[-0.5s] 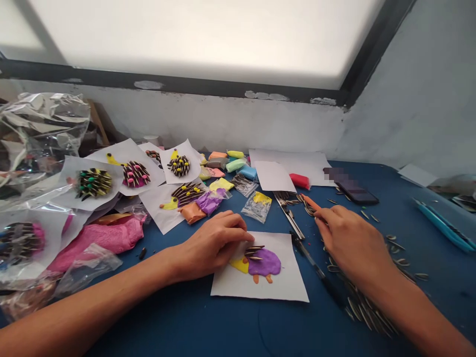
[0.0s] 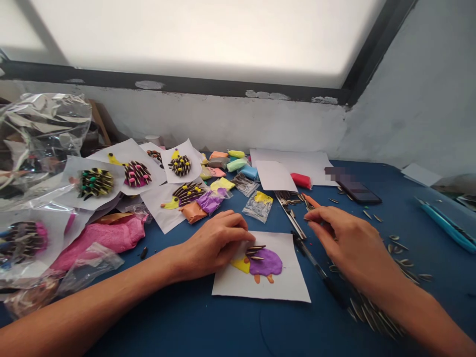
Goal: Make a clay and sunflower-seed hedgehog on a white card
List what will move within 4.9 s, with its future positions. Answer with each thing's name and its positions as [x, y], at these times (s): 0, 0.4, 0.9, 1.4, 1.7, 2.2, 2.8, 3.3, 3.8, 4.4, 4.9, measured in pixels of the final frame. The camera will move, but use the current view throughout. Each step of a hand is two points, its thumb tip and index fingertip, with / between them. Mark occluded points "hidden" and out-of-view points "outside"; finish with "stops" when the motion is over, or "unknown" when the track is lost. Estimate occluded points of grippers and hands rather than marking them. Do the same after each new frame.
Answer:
striped sunflower seed: [306, 219] [258, 258] [253, 259] [253, 260] [252, 260] [256, 261] [256, 261] [256, 261] [256, 261] hidden hidden
striped sunflower seed: hidden hidden hidden hidden hidden hidden hidden hidden [272, 258] [255, 265] [253, 265]
right hand: [310, 222]/[304, 224] [270, 261]/[258, 269] [263, 262]/[254, 271] [265, 261]/[257, 276] [265, 263]/[258, 277] [304, 226]/[299, 228] [326, 229]/[326, 228] [312, 226]/[307, 226] [276, 258]/[272, 265] [265, 266]/[259, 279] [265, 265]/[265, 281]

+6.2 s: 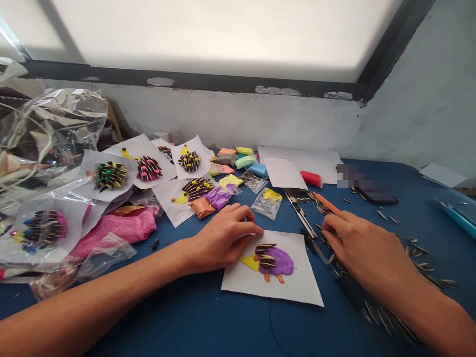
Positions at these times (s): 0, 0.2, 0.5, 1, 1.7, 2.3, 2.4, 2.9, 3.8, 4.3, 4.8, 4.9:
striped sunflower seed: hidden hidden hidden hidden [295, 237] [266, 269] [265, 269] [263, 269] [263, 268] [267, 269] stops
right hand: [327, 227]/[329, 238] [327, 227]/[328, 238] [327, 229]/[328, 237] [325, 230]/[321, 237] [301, 238]/[287, 236] [280, 267]/[274, 281] [281, 268]/[270, 280] [278, 265]/[269, 277] [279, 264]/[272, 279] [323, 224]/[316, 226] [325, 230]/[324, 237] [325, 230]/[325, 239]

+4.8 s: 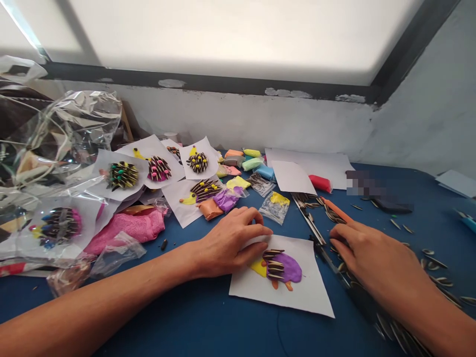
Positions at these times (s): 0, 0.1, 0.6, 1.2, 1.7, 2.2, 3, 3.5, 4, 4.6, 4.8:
striped sunflower seed: hidden hidden [319, 242] [280, 262] [279, 261] [279, 263] [277, 261] stops
striped sunflower seed: hidden hidden hidden hidden hidden hidden hidden hidden [319, 243] [310, 244] [304, 247]
left hand: [266, 244]/[273, 240] [264, 241]/[274, 238] [267, 246]/[270, 249] [270, 253]/[269, 255] [269, 253]/[270, 254] [266, 253]/[270, 255] [266, 254]/[271, 254] [263, 242]/[275, 243] [258, 238]/[273, 241] [261, 240]/[272, 243] [260, 240]/[271, 245]
right hand: [335, 237]/[333, 244] [335, 238]/[334, 247] [317, 241]/[306, 245] [289, 261]/[283, 269] [289, 259]/[287, 272] [288, 262]/[282, 273] [287, 259]/[285, 273] [302, 254]/[290, 253] [309, 242]/[308, 237] [308, 247]/[305, 250] [305, 251]/[289, 241]

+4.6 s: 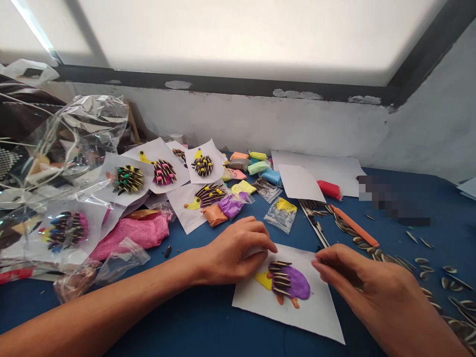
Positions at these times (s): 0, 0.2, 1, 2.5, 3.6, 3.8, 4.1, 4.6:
striped sunflower seed: [319, 260] [313, 263] [287, 269] [284, 270] hidden hidden hidden hidden
striped sunflower seed: hidden hidden hidden hidden [323, 252] [320, 253] [310, 258] [305, 267]
right hand: [317, 263]/[314, 265] [314, 267]/[297, 255] [301, 271]/[290, 276] [336, 233]/[321, 224] [332, 247]/[326, 252] [324, 252]/[321, 263] [315, 256]/[312, 265] [314, 263]/[303, 270]

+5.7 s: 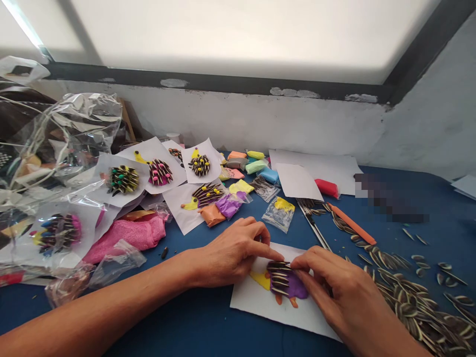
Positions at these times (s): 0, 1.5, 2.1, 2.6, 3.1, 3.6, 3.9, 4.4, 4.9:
striped sunflower seed: hidden hidden [323, 265] [299, 267] [288, 275] [285, 274] [284, 274] hidden hidden
left hand: [254, 250]/[284, 264] [254, 251]/[285, 260] [255, 250]/[284, 262] [256, 250]/[283, 262] [254, 250]/[283, 262] [257, 250]/[284, 263] [260, 251]/[285, 259] [274, 263]/[278, 259] [272, 260]/[278, 257]
right hand: [299, 267]/[290, 274] [347, 255]/[363, 275] [320, 264]/[312, 269] [310, 271]/[291, 269] [302, 278]/[289, 282] [296, 278]/[292, 288] [297, 278]/[289, 283] [291, 282]/[273, 277] [287, 282]/[273, 273]

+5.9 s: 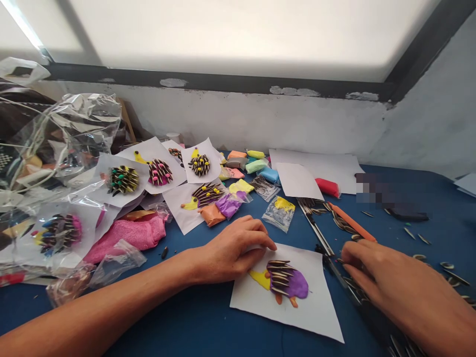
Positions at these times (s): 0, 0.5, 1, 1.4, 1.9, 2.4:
striped sunflower seed: hidden [311, 272] [298, 276] [294, 273] stops
left hand: [266, 249]/[278, 254] [263, 248]/[282, 252] [255, 248]/[285, 260] [255, 249]/[285, 261] [257, 251]/[286, 261] [260, 250]/[285, 259]

